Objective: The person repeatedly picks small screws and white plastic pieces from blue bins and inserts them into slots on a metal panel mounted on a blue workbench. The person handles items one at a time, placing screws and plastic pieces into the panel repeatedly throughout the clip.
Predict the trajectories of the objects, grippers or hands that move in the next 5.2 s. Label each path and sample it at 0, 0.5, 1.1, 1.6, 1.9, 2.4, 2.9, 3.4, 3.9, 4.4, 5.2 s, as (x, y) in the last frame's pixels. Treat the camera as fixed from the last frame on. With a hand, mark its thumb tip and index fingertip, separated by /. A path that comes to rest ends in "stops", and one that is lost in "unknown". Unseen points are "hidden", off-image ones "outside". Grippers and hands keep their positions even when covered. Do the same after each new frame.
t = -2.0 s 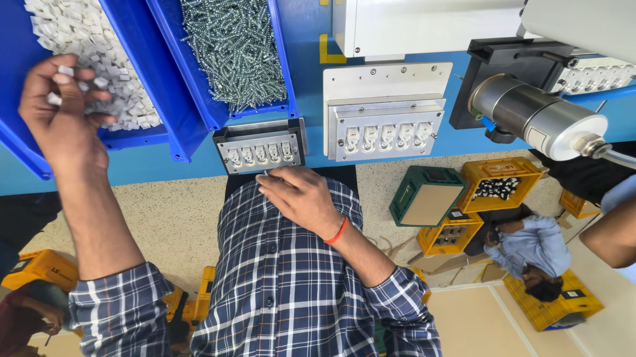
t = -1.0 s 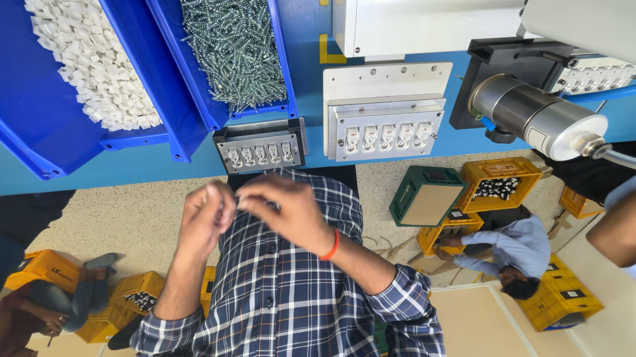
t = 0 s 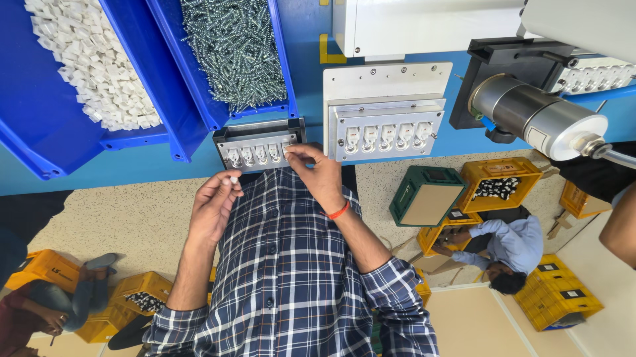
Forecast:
handful of small white plastic pieces: (232, 181) (236, 181) (241, 178) (241, 176) (233, 179) (236, 181) (240, 181) (224, 185) (229, 178) (226, 176) (217, 179)
left hand: (228, 180)/(238, 175) (238, 182)/(243, 173) (248, 181)/(250, 172) (239, 172)/(252, 159) (227, 173)/(235, 166) (233, 179)/(242, 173) (236, 178)/(249, 163) (223, 178)/(226, 175) (226, 178)/(230, 170) (228, 175)/(235, 169) (213, 180)/(220, 169)
right hand: (288, 157)/(287, 149) (284, 152)/(285, 146) (283, 156)/(284, 148) (278, 164)/(275, 156) (274, 155)/(272, 149) (267, 156)/(265, 151) (261, 167)/(257, 158) (261, 155)/(258, 151) (258, 156)/(254, 150) (245, 173)/(238, 164) (247, 153)/(241, 152)

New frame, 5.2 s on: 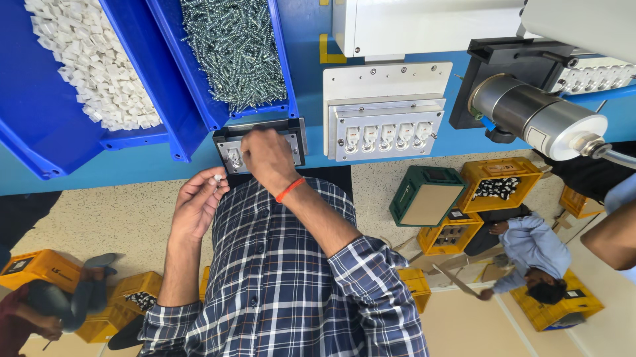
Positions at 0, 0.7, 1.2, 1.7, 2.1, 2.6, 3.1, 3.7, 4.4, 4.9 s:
handful of small white plastic pieces: (218, 178) (144, 152) hidden hidden hidden hidden hidden hidden hidden hidden
five-slot metal plate: (237, 155) (237, 155) (237, 155) (237, 155) (237, 155) (237, 155) (237, 155) (249, 151) (488, 136) hidden
five-slot metal plate: (388, 136) (388, 136) (388, 136) (388, 136) (388, 136) (388, 136) (388, 136) (388, 136) (403, 135) (323, 180)
five-slot metal plate: (593, 76) (593, 76) (593, 76) (593, 76) (593, 76) (593, 76) (593, 76) (593, 76) (593, 76) (460, 113)
white plastic switch housing: (234, 157) hidden hidden (231, 156) (206, 170) (225, 165) hidden hidden hidden hidden
left hand: (213, 180)/(220, 168) (145, 153)/(146, 146) (162, 166)/(161, 160) (232, 166)/(226, 150) (228, 185)/(217, 162) (223, 172)/(226, 161) (161, 165)/(186, 155) (113, 145)/(121, 145) (384, 134)/(401, 99) (304, 193)/(308, 157)
right hand: (247, 153)/(241, 151) (235, 165)/(230, 157) (232, 160)/(227, 155) (238, 161)/(233, 144) (269, 167)/(269, 151) (289, 160)/(286, 145) (177, 196)/(157, 188) (259, 156)/(241, 130) (500, 132)/(508, 125) (521, 86)/(550, 56)

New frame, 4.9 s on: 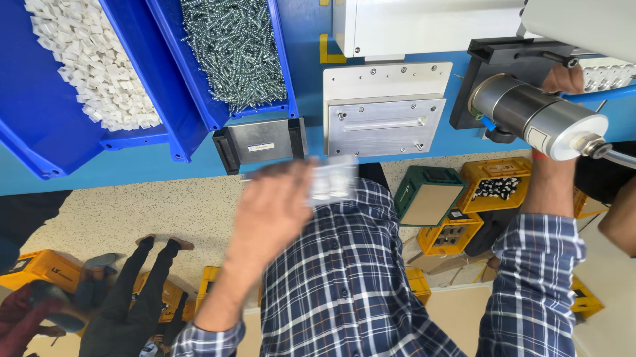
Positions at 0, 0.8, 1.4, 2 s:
five-slot metal plate: (320, 182) (261, 152) (265, 155) (265, 155)
five-slot metal plate: (481, 103) (380, 136) (386, 136) (386, 136)
left hand: (301, 196)/(304, 160) (289, 179)/(276, 141) (295, 181)/(280, 156) (266, 69)/(257, 46)
right hand: (516, 86)/(544, 57) (378, 160)/(376, 110) (530, 76)/(583, 40) (550, 67)/(575, 53)

